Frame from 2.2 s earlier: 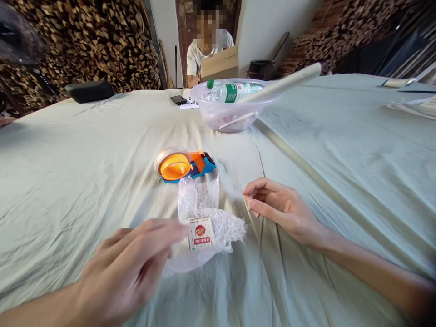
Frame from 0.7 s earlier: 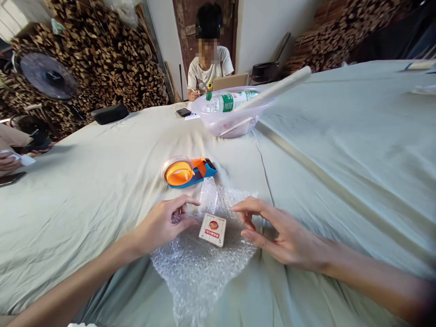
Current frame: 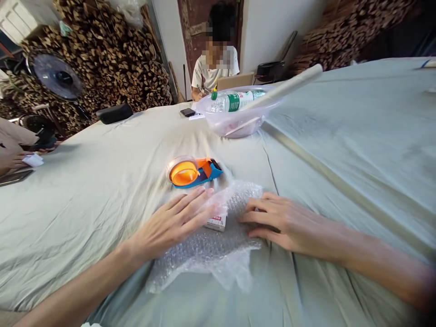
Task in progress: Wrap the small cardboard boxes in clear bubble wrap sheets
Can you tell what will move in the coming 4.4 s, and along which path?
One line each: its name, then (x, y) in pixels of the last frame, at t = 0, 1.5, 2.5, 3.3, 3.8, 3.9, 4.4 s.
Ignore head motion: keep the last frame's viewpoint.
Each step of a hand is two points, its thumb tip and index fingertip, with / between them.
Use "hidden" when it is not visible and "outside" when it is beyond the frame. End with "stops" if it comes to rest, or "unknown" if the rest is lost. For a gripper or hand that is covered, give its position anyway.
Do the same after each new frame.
small white cardboard box with red logo: (217, 221) (227, 223) (230, 221) stops
clear bubble wrap sheet: (211, 243) (232, 256) (232, 252) (236, 254) (236, 250) (236, 250) (227, 251)
left hand: (189, 215)/(216, 207) (218, 231)/(222, 207) (221, 231)/(218, 200) (197, 212)/(200, 191) (199, 213)/(203, 195) (197, 211)/(201, 196) (204, 216)/(209, 209)
right hand: (247, 230)/(240, 226) (247, 227)/(242, 216) (252, 240)/(250, 218) (253, 209)/(273, 217) (250, 211)/(273, 221) (253, 209)/(273, 220) (251, 208)/(246, 221)

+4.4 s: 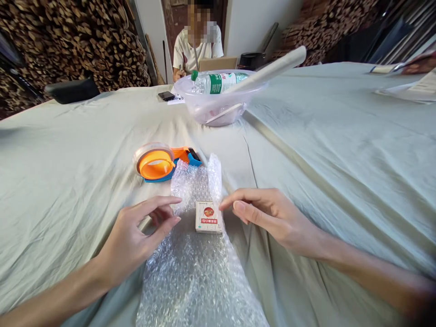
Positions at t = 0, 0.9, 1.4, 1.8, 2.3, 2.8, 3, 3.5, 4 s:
clear bubble wrap sheet: (201, 253) (204, 257) (206, 260) (207, 261) (210, 262) (210, 270) (204, 270) (209, 262) (210, 273)
left hand: (176, 213)/(182, 204) (184, 226)/(205, 221) (194, 202)/(180, 176) (205, 206)/(192, 174) (212, 208)/(205, 206) (194, 213)/(209, 208) (196, 219)/(209, 220) (184, 240)/(212, 219) (208, 249)/(211, 226)
right hand: (229, 201)/(223, 215) (220, 229)/(204, 222) (222, 226)/(203, 223) (222, 227)/(205, 228) (223, 223)/(202, 224) (232, 209)/(226, 215) (228, 209)/(219, 206) (228, 216)/(224, 218) (216, 238)/(219, 220)

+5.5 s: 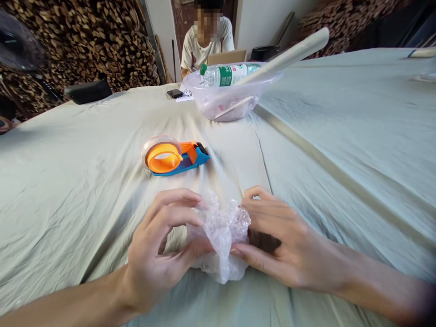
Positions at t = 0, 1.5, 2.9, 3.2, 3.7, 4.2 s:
clear bubble wrap sheet: (221, 238) (227, 213) (223, 228) (220, 226) (226, 214) (227, 217)
piece of clear tape: hidden hidden (275, 221) (276, 220) (257, 222) (255, 236)
left hand: (211, 233)/(205, 224) (195, 227)/(225, 219) (224, 234)/(229, 221) (227, 234)/(226, 209) (200, 215)/(218, 207) (204, 237)/(221, 218)
right hand: (228, 242)/(245, 246) (261, 173)/(263, 157) (248, 216)/(252, 227) (259, 221)/(261, 232) (253, 208)/(254, 218) (247, 217)/(254, 229)

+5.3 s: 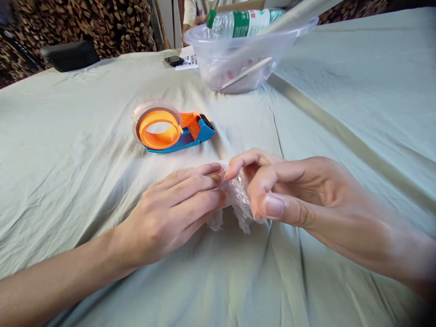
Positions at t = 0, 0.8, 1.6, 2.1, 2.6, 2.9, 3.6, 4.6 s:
clear bubble wrap sheet: (230, 193) (232, 192) (230, 189) (233, 185) (228, 185) (232, 191) (233, 184) (222, 188)
piece of clear tape: (262, 225) (264, 207) (262, 231) (259, 233) (248, 208) (245, 217) (229, 209) (231, 195)
left hand: (215, 202)/(225, 200) (215, 204)/(221, 204) (234, 234)/(217, 212) (216, 198)/(224, 194) (207, 209)/(225, 208) (209, 200)/(224, 203) (218, 198)/(229, 193) (226, 197)/(235, 166)
right hand: (236, 204)/(261, 228) (253, 184)/(261, 195) (255, 226)/(269, 235) (284, 221)/(297, 244) (251, 196)/(252, 193) (249, 196)/(252, 195) (238, 204)/(236, 213) (236, 186)/(235, 193)

